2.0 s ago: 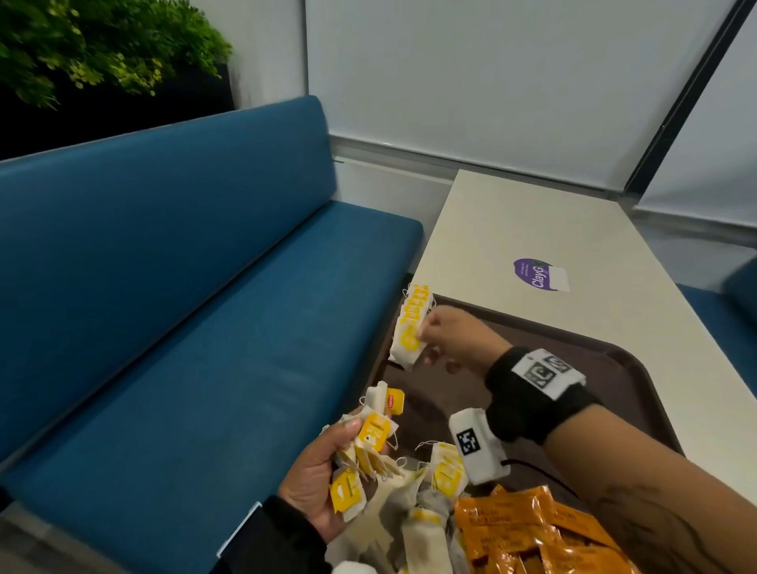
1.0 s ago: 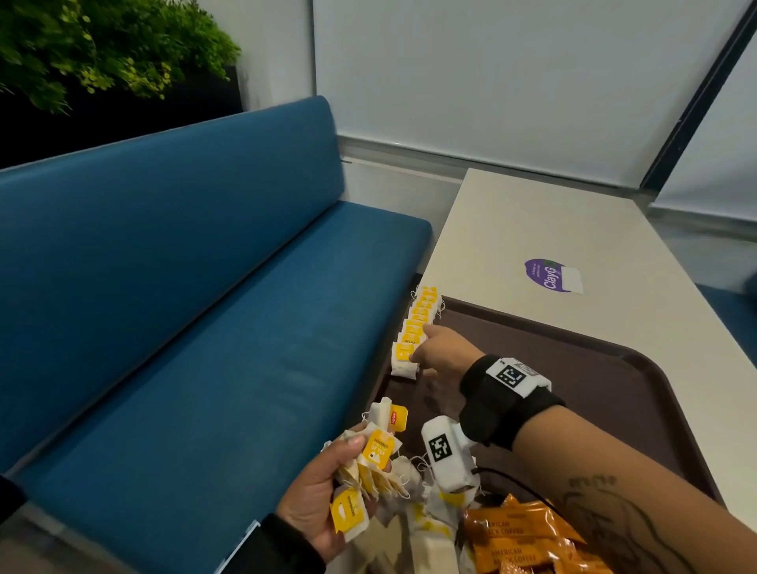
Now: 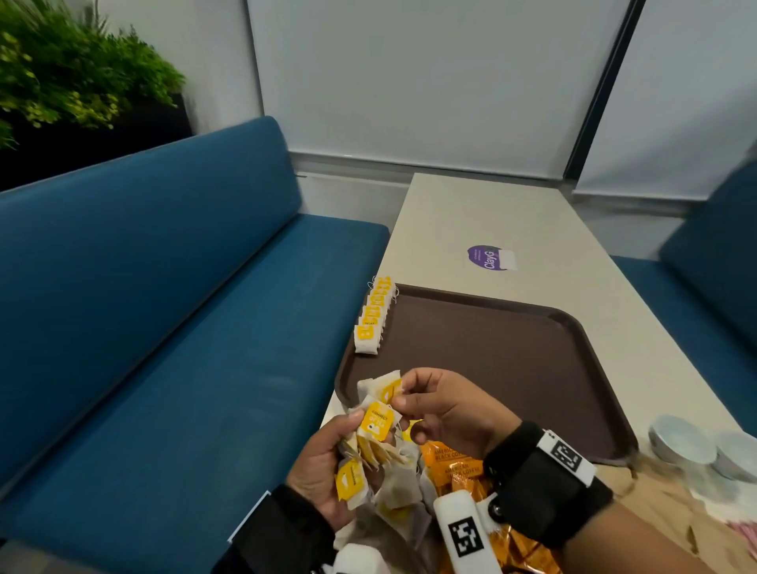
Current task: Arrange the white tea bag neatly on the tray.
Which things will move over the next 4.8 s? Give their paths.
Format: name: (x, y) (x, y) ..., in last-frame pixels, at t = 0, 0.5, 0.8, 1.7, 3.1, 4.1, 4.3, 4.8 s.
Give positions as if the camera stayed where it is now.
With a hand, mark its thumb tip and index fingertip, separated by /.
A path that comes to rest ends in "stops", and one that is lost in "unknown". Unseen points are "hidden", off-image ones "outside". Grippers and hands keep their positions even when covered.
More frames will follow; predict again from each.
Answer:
bunch of white tea bags: (370, 445) (336, 429) (333, 421) (359, 421) (330, 424) (362, 430) (368, 445) (359, 443)
white tea bag with yellow tag: (383, 388) (380, 347) (363, 343) (361, 339) hidden hidden hidden hidden
white tea bag with yellow tag: (376, 421) (340, 399) (338, 393) (365, 385) (364, 353) stops
white tea bag with yellow tag: (351, 482) (322, 456) (321, 448) (349, 445) (323, 444) (358, 464) (364, 480) (352, 478)
left hand: (378, 449)/(394, 417) (339, 415)/(358, 384) (329, 383)/(342, 378) (377, 382)/(394, 384) (325, 383)/(339, 384) (357, 384)/(394, 396) (376, 411)/(395, 406) (364, 413)/(374, 404)
right hand: (391, 402)/(395, 396) (382, 334)/(388, 335) (359, 332)/(367, 337) (370, 387)/(373, 387) (361, 334)/(363, 334) (372, 409)/(384, 407) (383, 427)/(391, 406) (394, 390)/(394, 395)

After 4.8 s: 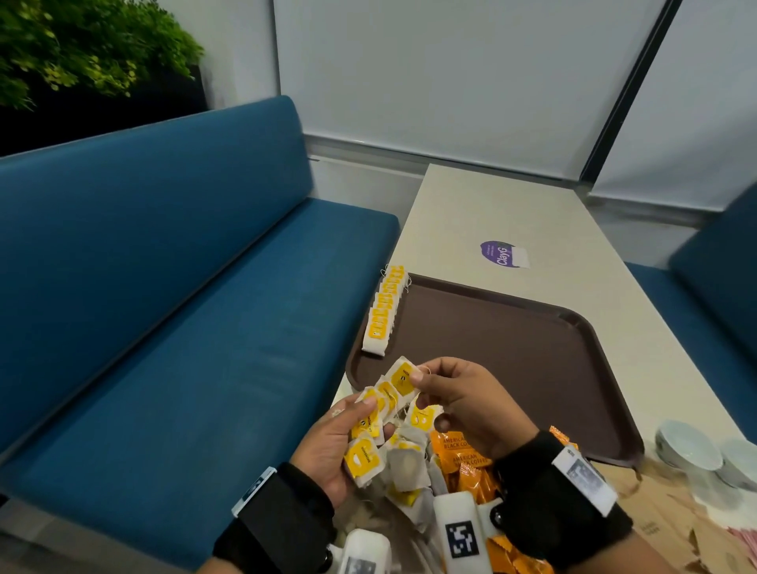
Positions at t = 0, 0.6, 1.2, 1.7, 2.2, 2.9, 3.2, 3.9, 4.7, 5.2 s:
bunch of white tea bags: (371, 426) (349, 402) (350, 402) (370, 412) (368, 429) (340, 407) (340, 404) (352, 401) (367, 431) (339, 415)
white tea bag with yellow tag: (403, 379) (380, 348) (373, 343) (371, 345) (371, 345) hidden hidden hidden hidden hidden
white tea bag with yellow tag: hidden (364, 374) (367, 375) (385, 374) (392, 375) (370, 357) (374, 350) (371, 345) (371, 345) hidden
white tea bag with yellow tag: hidden hidden hidden hidden hidden hidden hidden (360, 367) (383, 380) (373, 346)
white tea bag with yellow tag: hidden hidden hidden hidden hidden hidden hidden hidden (374, 404) (340, 387)
white tea bag with yellow tag: (363, 459) (341, 430) (346, 430) (365, 438) (363, 454) (338, 427) (337, 426) (349, 426) (363, 461) (339, 435)
left hand: (378, 397)/(387, 389) (352, 377)/(357, 372) (355, 378)/(357, 370) (372, 375)/(385, 370) (370, 389)/(386, 387) (341, 378)/(353, 377) (342, 379)/(351, 374) (358, 374)/(361, 359) (367, 396)/(379, 385) (334, 397)/(348, 381)
right hand: (409, 376)/(410, 381) (382, 334)/(383, 343) (379, 333)/(383, 328) (387, 380)/(396, 386) (401, 365)/(401, 371) (374, 345)/(375, 354) (382, 335)/(385, 335) (362, 334)/(371, 346) (384, 380)/(384, 389) (377, 344)/(379, 343)

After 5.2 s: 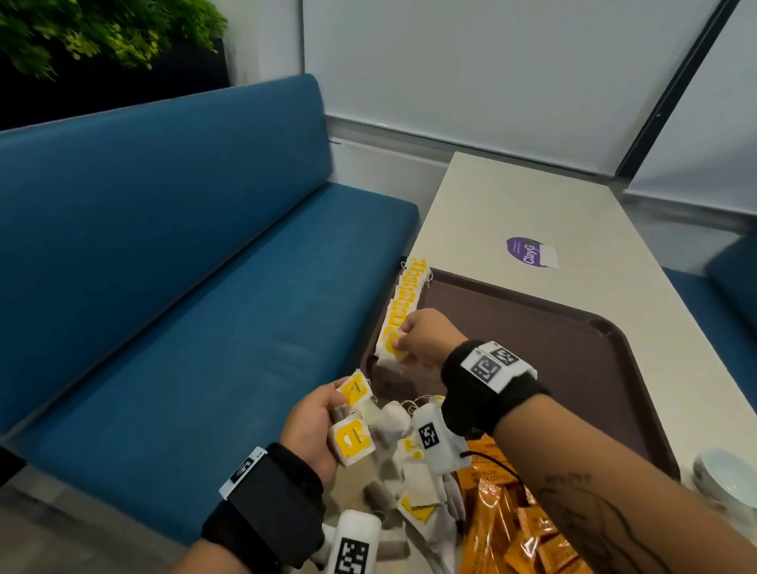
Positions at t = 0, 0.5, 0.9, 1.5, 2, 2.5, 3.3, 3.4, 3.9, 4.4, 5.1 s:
white tea bag with yellow tag: (355, 389) (362, 382) (365, 376) (386, 384) (390, 354) (385, 351) (390, 357) (390, 357) (390, 357) hidden hidden
white tea bag with yellow tag: (351, 439) (352, 433) (355, 429) (376, 455) (355, 439) (354, 410) (394, 397) (399, 400) (408, 349) (383, 362) (386, 365)
left hand: (348, 399)/(364, 382) (363, 397)/(362, 379) (368, 390)/(365, 374) (387, 396)/(388, 388) (339, 423)/(351, 387) (338, 417)/(345, 365) (385, 396)/(376, 353) (389, 405)/(384, 363) (363, 393)/(368, 367) (378, 408)/(374, 376) (390, 493)/(387, 413)
right hand: (395, 343)/(398, 343) (385, 335)/(395, 331) (389, 330)/(403, 318) (387, 381)/(397, 384) (392, 348)/(391, 345) (383, 333)/(391, 331) (389, 399)/(402, 402) (395, 398)/(406, 399) (411, 338)/(415, 343) (388, 352)/(380, 360) (427, 482)/(420, 412)

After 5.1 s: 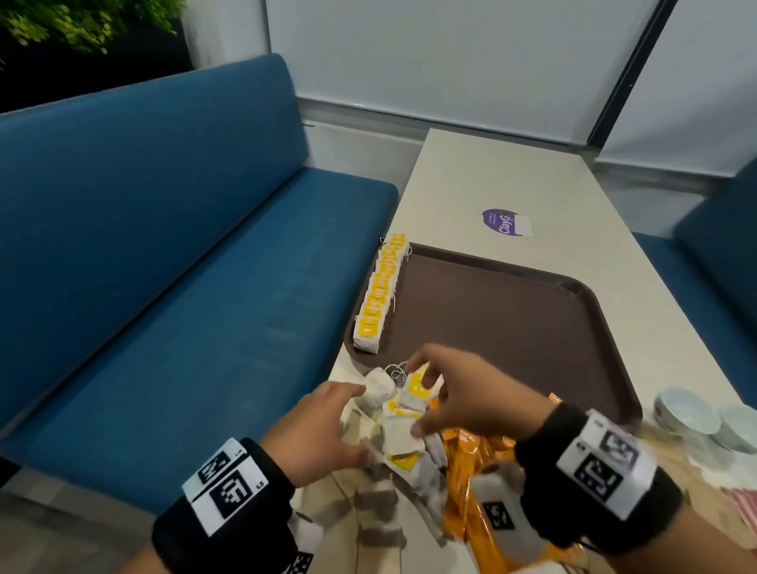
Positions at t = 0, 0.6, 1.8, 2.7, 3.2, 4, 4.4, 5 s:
bunch of white tea bags: (400, 456) hidden (437, 388) (405, 390) (399, 384) (372, 392) (295, 388) (286, 383)
white tea bag with yellow tag: hidden hidden hidden (422, 379) (433, 372) (468, 363) (391, 331) (367, 339)
white tea bag with yellow tag: hidden hidden hidden hidden hidden (392, 353) (307, 347) (299, 344)
white tea bag with yellow tag: hidden hidden hidden hidden hidden (400, 385) (323, 377) (314, 374)
left hand: (377, 448)/(370, 377) (378, 509)/(382, 445) (435, 404)/(438, 351) (401, 347)/(427, 358) (403, 346)/(433, 356) (360, 389)/(406, 380) (271, 379)/(320, 354) (269, 379)/(316, 359)
right hand: (409, 432)/(400, 372) (403, 461)/(384, 430) (444, 380)/(453, 349) (418, 378)/(426, 372) (445, 359)/(439, 348) (488, 362)/(459, 351) (390, 325)/(390, 322) (373, 345)/(370, 327)

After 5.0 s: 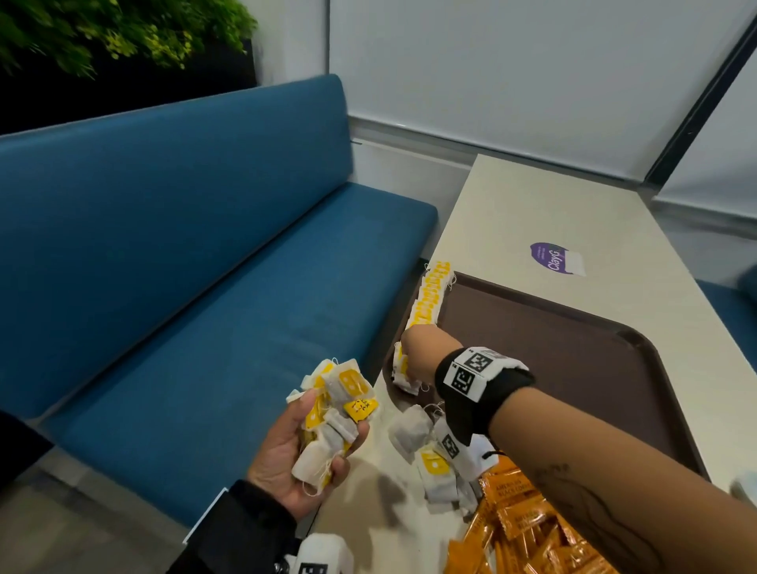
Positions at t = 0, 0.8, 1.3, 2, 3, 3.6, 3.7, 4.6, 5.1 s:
bunch of white tea bags: (331, 420) (389, 414) (440, 446) (425, 367) (432, 365) (442, 402) (433, 400) (412, 358) (411, 368)
white tea bag with yellow tag: (350, 381) (418, 380) (492, 406) (482, 276) (474, 272) (492, 277) (492, 277) hidden hidden
white tea bag with yellow tag: (357, 411) (424, 415) (442, 381) (460, 347) (467, 346) (483, 377) (486, 361) (465, 279) (463, 279)
white tea bag with yellow tag: hidden hidden hidden (433, 325) (439, 326) (453, 358) (446, 358) (421, 323) (421, 330)
left hand: (316, 415)/(357, 391) (375, 409)/(417, 401) (449, 417)/(477, 424) (411, 350)/(447, 377) (424, 352)/(455, 369) (447, 376)/(467, 380) (442, 379)/(460, 379) (408, 376)/(429, 352) unknown
right hand: (411, 378)/(409, 358) (445, 318)/(451, 322) (483, 395)/(497, 401) (488, 286)/(486, 278) (476, 281)/(476, 271) (476, 375)/(485, 372) (482, 359)/(489, 358) (472, 277)/(469, 283) (462, 296)/(466, 292)

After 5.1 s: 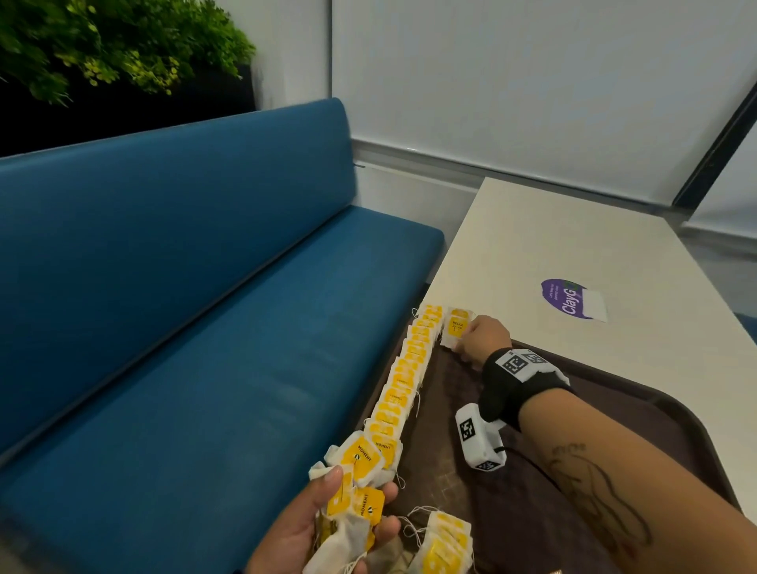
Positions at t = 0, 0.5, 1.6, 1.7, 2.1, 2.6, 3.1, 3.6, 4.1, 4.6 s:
bunch of white tea bags: (350, 502) (349, 516) outside (371, 554) (370, 522) (361, 529) (383, 564) outside outside (357, 545)
white tea bag with yellow tag: (359, 455) (361, 463) (463, 391) (467, 366) (451, 340) (450, 336) (455, 354) (455, 354) (455, 354) hidden
white tea bag with yellow tag: hidden hidden hidden hidden hidden hidden (379, 512) (427, 561) (437, 475) (460, 347)
right hand: (456, 348)/(462, 342) (466, 352)/(466, 335) (474, 371)/(480, 378) (477, 346)/(482, 354) (454, 319)/(456, 328) (466, 335)/(471, 316) (420, 472)/(429, 461) (413, 572)/(424, 538) (447, 472)/(456, 461) (465, 341)/(466, 344)

